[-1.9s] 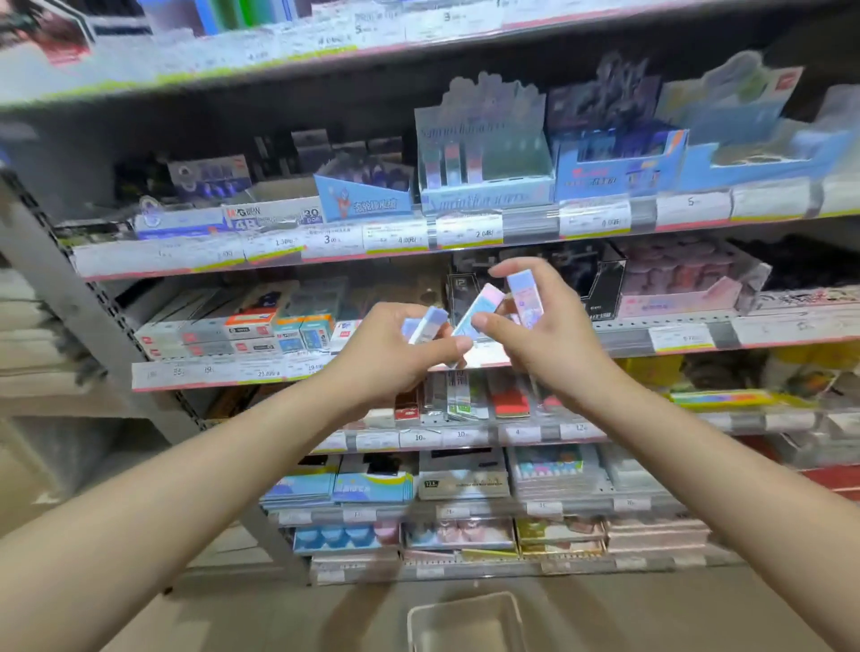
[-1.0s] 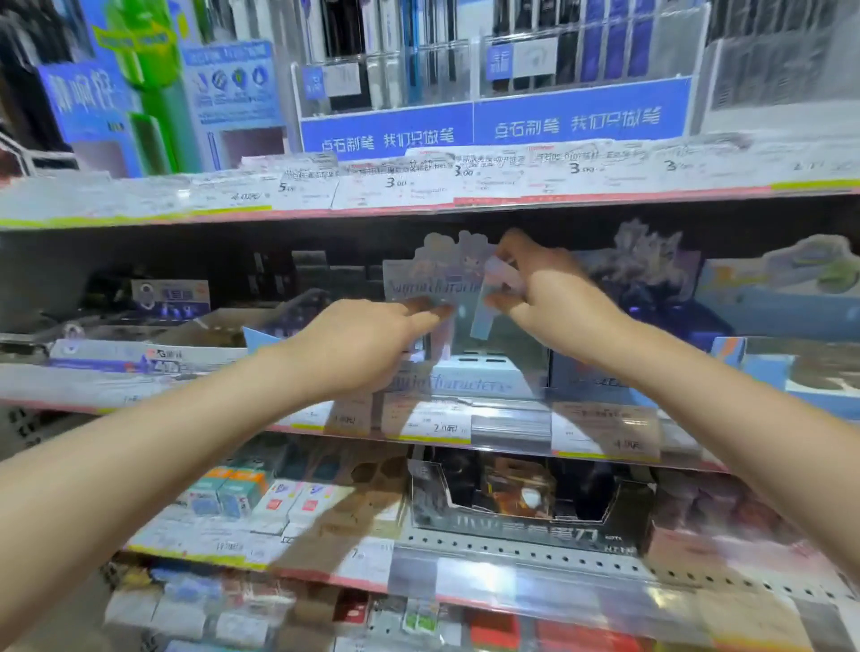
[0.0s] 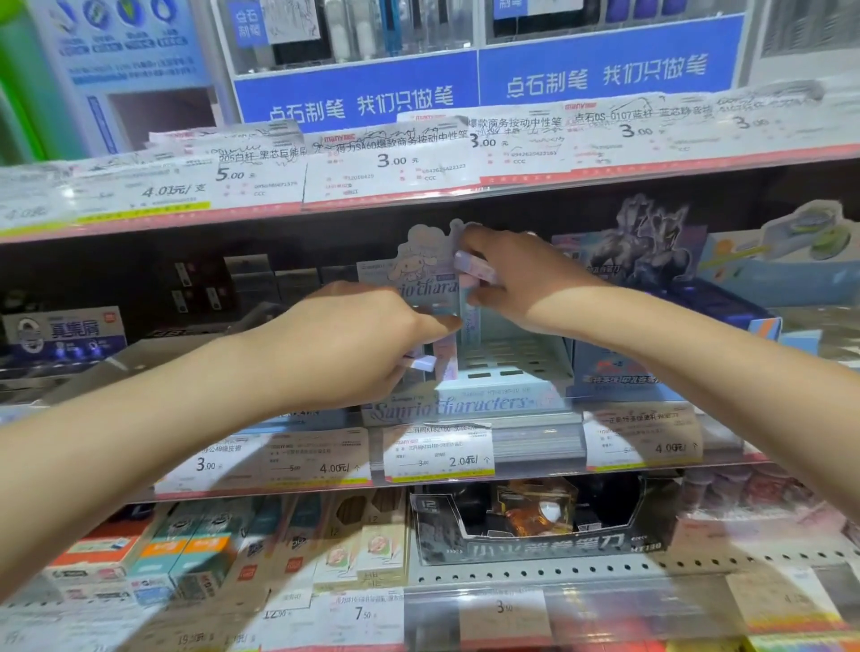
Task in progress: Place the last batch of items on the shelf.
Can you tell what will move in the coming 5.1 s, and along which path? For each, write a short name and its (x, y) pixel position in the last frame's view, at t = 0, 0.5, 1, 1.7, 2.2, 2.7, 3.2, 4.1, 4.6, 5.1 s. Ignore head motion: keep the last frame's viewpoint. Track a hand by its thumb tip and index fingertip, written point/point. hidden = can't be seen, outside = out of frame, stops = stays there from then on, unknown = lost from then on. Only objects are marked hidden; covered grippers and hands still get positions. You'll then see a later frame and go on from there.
blue eraser with pink end: (469, 308) (471, 321) (469, 326) hidden hidden hidden hidden hidden hidden hidden
pink eraser with purple end: (477, 268) (478, 276) (481, 287) (482, 307) (496, 340) (469, 308) (471, 329) hidden hidden hidden
blue eraser with pink end: hidden hidden hidden hidden hidden hidden hidden (491, 312) (462, 294) (474, 318)
pink eraser with purple end: (421, 363) (419, 360) (416, 355) (410, 274) (428, 274) (400, 336) (397, 331) (438, 293) (412, 285) (405, 328)
pink eraser with purple end: hidden hidden hidden (389, 274) (409, 268) hidden hidden (416, 289) (392, 284) hidden
left hand: (407, 330)/(481, 303) (404, 333)/(473, 312) (400, 334)/(474, 312) (475, 289)/(445, 302) (486, 300)/(454, 313) (388, 330)/(459, 302) (383, 328)/(460, 311) (507, 317)/(470, 352) (463, 311)/(433, 325) (395, 320)/(461, 296)
right hand: (470, 285)/(453, 254) (466, 302)/(461, 286) (464, 305)/(491, 315) (441, 338)/(485, 347) (472, 336)/(465, 320) (454, 299)/(452, 268) (457, 307)/(459, 292) (459, 258)/(449, 257) (462, 291)/(454, 243) (471, 311)/(466, 279)

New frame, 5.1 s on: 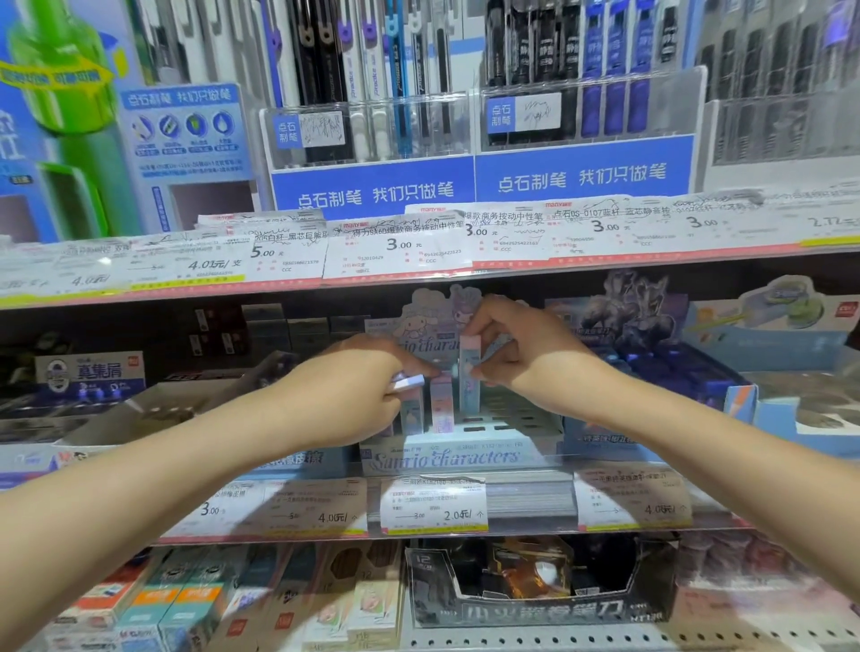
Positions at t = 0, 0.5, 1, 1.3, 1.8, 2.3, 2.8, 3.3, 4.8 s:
blue eraser with pink end: (470, 375) (470, 392) (472, 400) (472, 400) (472, 400) hidden hidden hidden hidden
pink eraser with purple end: (406, 383) (404, 382) (415, 362) (437, 382) (460, 340) (479, 360) (471, 384) (473, 394) hidden
pink eraser with purple end: hidden hidden hidden hidden (384, 354) hidden hidden hidden (449, 360)
left hand: (397, 375)/(459, 354) (392, 382)/(446, 373) (431, 385)/(417, 415) (453, 376)/(439, 425) (462, 359)/(445, 403) (364, 384)/(437, 347) (370, 385)/(441, 354) (367, 381)/(440, 355) (449, 389)/(459, 408)
right hand: (468, 368)/(464, 340) (485, 361)/(460, 370) (422, 363)/(429, 355) (474, 364)/(473, 355) (458, 338)/(468, 300) (474, 345)/(466, 320) (469, 368)/(454, 349) (469, 384)/(457, 367) (445, 352)/(452, 318)

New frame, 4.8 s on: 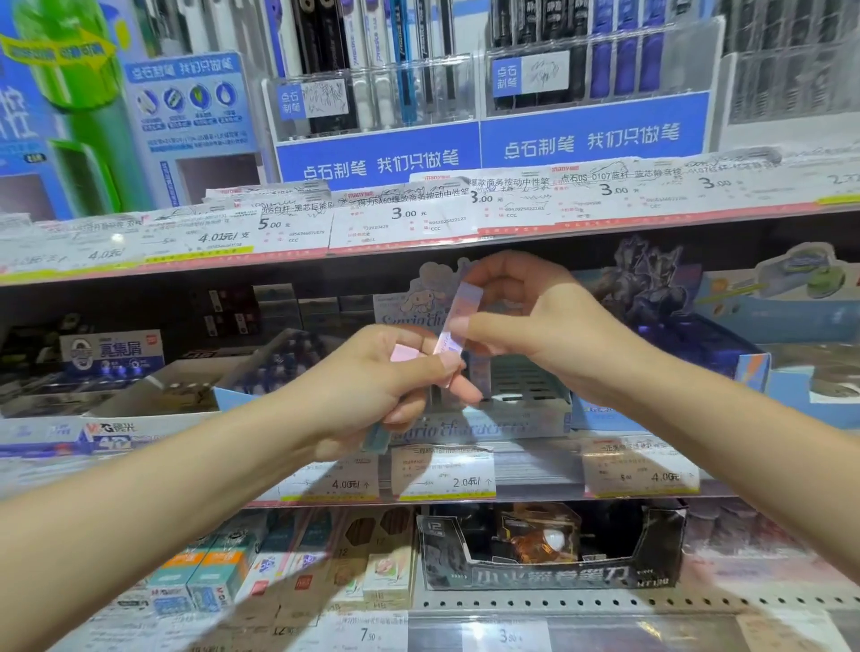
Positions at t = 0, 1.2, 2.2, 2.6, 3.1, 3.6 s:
pink eraser with purple end: (456, 329) (481, 373) (484, 378) hidden hidden hidden
blue eraser with pink end: (390, 397) hidden (462, 356) (496, 337) (513, 363) (509, 375)
left hand: (456, 359)/(466, 377) (376, 377)/(465, 339) (463, 386)/(463, 366) (479, 354)/(471, 345) (439, 400)/(498, 347) (427, 400)/(509, 348)
right hand: (452, 323)/(458, 288) (511, 355)/(470, 363) (455, 320)/(464, 309) (485, 329)/(486, 286) (503, 361)/(506, 331) (511, 357)/(502, 364)

